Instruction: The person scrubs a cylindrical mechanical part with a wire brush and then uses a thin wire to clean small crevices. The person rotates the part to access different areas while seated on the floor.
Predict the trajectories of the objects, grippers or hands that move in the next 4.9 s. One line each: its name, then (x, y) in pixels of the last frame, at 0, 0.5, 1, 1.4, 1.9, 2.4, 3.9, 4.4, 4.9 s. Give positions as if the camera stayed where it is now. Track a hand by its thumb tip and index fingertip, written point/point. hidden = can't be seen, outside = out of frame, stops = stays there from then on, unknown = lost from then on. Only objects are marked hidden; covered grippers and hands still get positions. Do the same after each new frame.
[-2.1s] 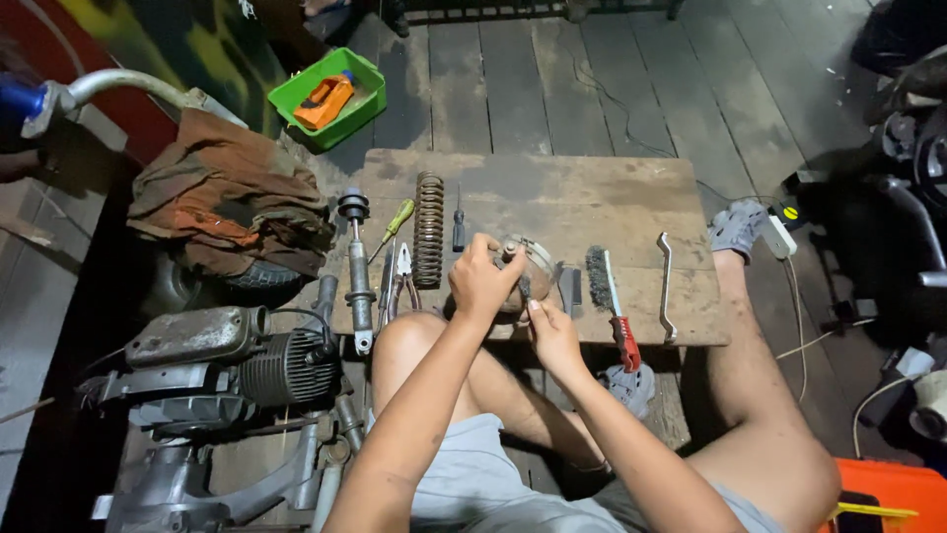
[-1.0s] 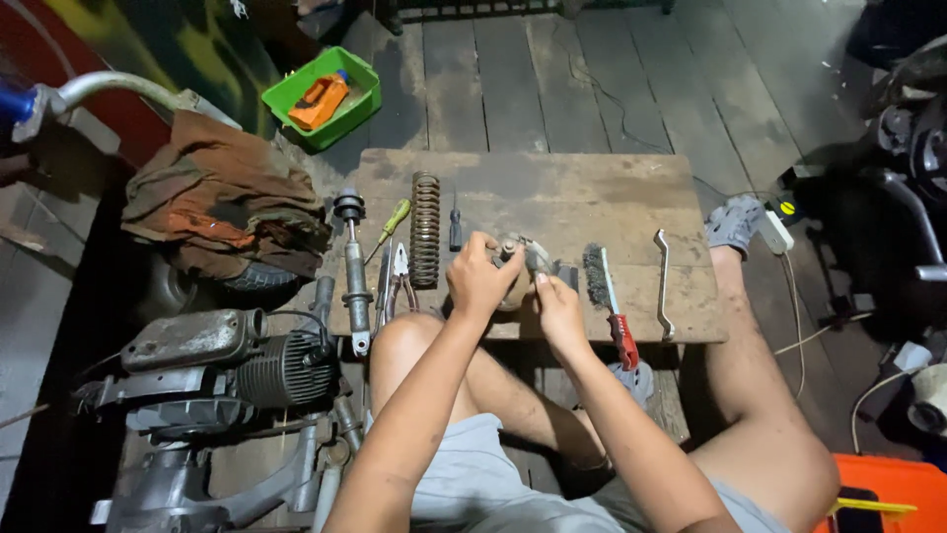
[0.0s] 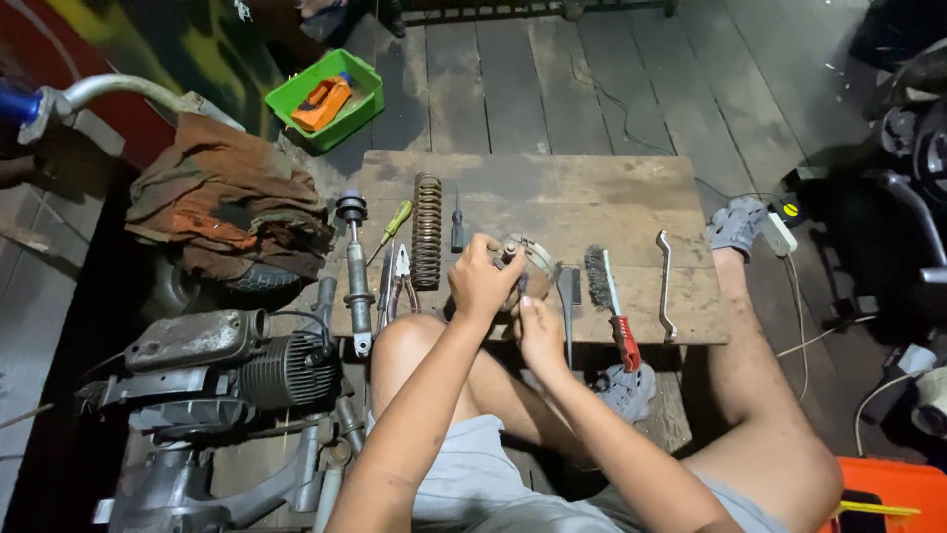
small dark wire brush: (522, 290) (519, 295) (544, 277) (543, 273) (533, 280) (522, 293) (526, 283) (526, 283) (516, 291)
right hand: (528, 302)/(516, 319) (528, 309)/(517, 326) (552, 287)/(536, 308) (548, 287)/(534, 305) (538, 290)/(527, 303) (529, 300)/(516, 321) (534, 292)/(520, 310) (537, 294)/(524, 313) (527, 303)/(515, 321)

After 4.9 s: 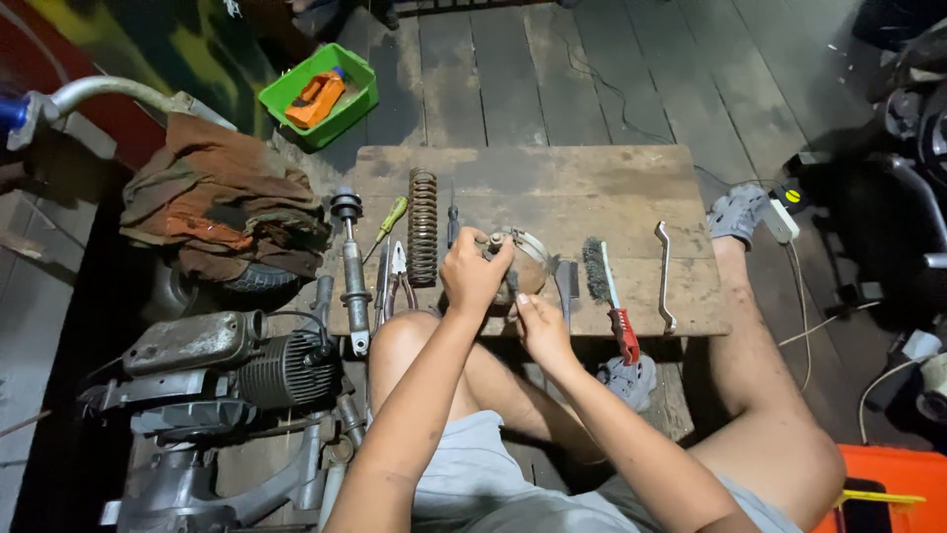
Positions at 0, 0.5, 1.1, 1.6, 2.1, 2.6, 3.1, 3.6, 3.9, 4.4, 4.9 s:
small dark wire brush: (513, 286) (516, 285) (521, 273) (536, 277) (535, 275) (520, 286) (517, 292) (526, 283) (515, 289) (539, 281) (531, 270)
right hand: (525, 298)/(513, 316) (530, 296)/(518, 315) (529, 283)/(518, 303) (545, 286)/(529, 303) (542, 286)/(527, 306) (526, 297)/(513, 315) (526, 304)/(513, 322) (537, 294)/(521, 310) (523, 302)/(509, 319) (542, 292)/(523, 310) (538, 277)/(526, 294)

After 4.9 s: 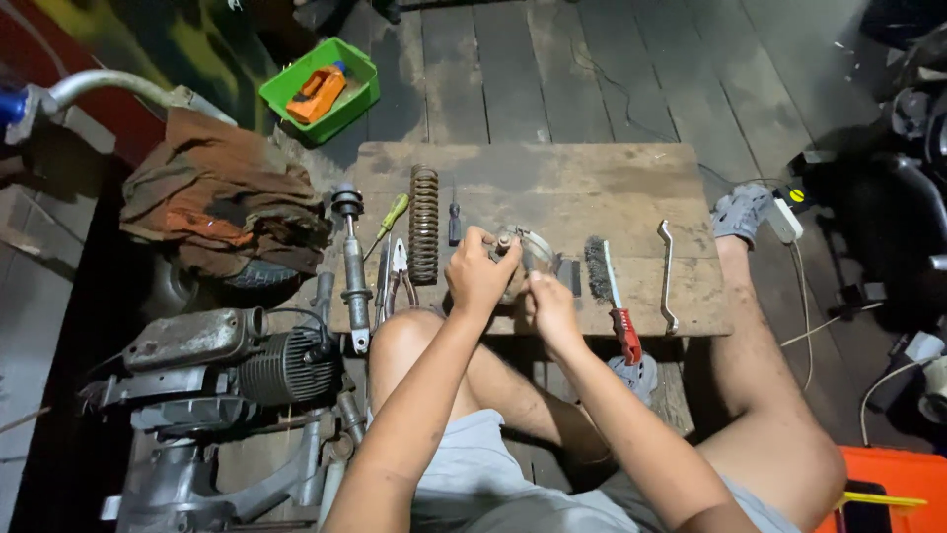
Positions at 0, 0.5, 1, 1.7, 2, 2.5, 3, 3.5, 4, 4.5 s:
round metal housing with attached wires: (518, 265) (519, 264) (521, 265) (523, 270) (523, 278) (530, 276) (535, 280) (537, 280) (546, 277) (551, 270)
small dark wire brush: (531, 268) (521, 278) (532, 267) (532, 263) (540, 273) (539, 276) (568, 287) (556, 275) (575, 265) (581, 254)
left hand: (516, 245)/(488, 244) (516, 248)/(488, 245) (520, 248)/(494, 245) (522, 251)/(495, 253) (518, 252)/(491, 255) (529, 254)/(505, 257) (537, 251)/(513, 253) (539, 241)/(518, 246) (542, 240)/(522, 248) (555, 235)/(530, 239)
right hand: (539, 274)/(526, 292) (527, 287)/(514, 307) (547, 277)/(533, 292) (540, 281)/(539, 273) (550, 287)/(549, 283) (541, 290)/(540, 283) (560, 297)/(558, 290) (558, 287)/(559, 274) (573, 272)/(575, 262) (579, 261)/(580, 253)

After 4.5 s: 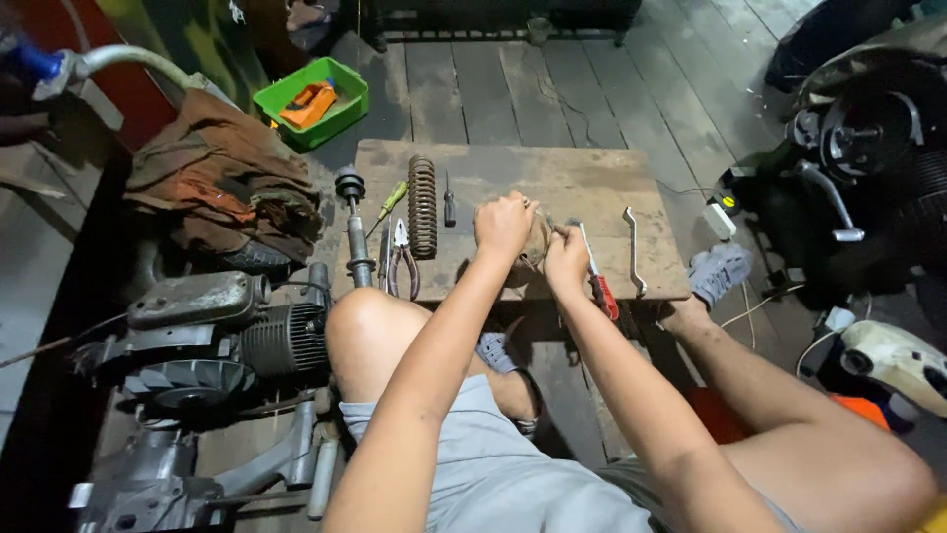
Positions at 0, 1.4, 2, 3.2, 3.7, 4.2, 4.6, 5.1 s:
round metal housing with attached wires: (533, 240) (500, 225) (496, 212) (491, 207) (495, 206) stops
small dark wire brush: (558, 230) (540, 239) (507, 200) (504, 191) (510, 201) (515, 186) (510, 191) (510, 195)
left hand: (536, 208)/(514, 212) (494, 189)/(472, 201) (483, 185)/(475, 188) (479, 193)/(473, 184) (490, 196)/(481, 180) (487, 195)/(478, 184) (498, 189)/(485, 182) (491, 187)/(486, 182)
right hand: (557, 236)/(557, 230) (546, 253)/(548, 253) (515, 213)/(516, 208) (515, 193)/(509, 192) (522, 204)/(514, 202) (526, 194)/(524, 191) (522, 197)/(522, 194) (518, 208)/(521, 198)

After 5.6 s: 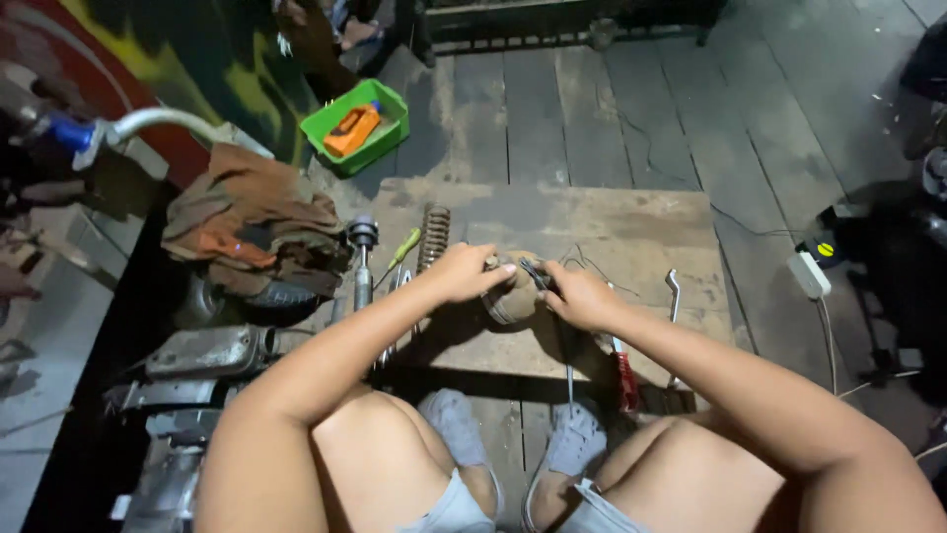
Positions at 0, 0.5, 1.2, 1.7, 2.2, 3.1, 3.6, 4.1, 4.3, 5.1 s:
small dark wire brush: (536, 274) (542, 270) (552, 251) (541, 253) (530, 266) (533, 262) (522, 274) (522, 278) (540, 258) (534, 267)
left hand: (512, 270)/(491, 266) (524, 286)/(518, 255) (516, 266)/(507, 244) (501, 270)/(499, 245) (497, 268)/(497, 245) (497, 265)/(492, 243) (496, 264)/(488, 244) stops
right hand: (547, 297)/(544, 275) (556, 290)/(545, 265) (559, 268)/(549, 254) (547, 263)/(539, 249) (545, 281)/(536, 268) (547, 279)/(543, 266) (537, 293)/(532, 282) (539, 292)/(535, 282) (548, 275)/(545, 257) (544, 273)/(541, 265)

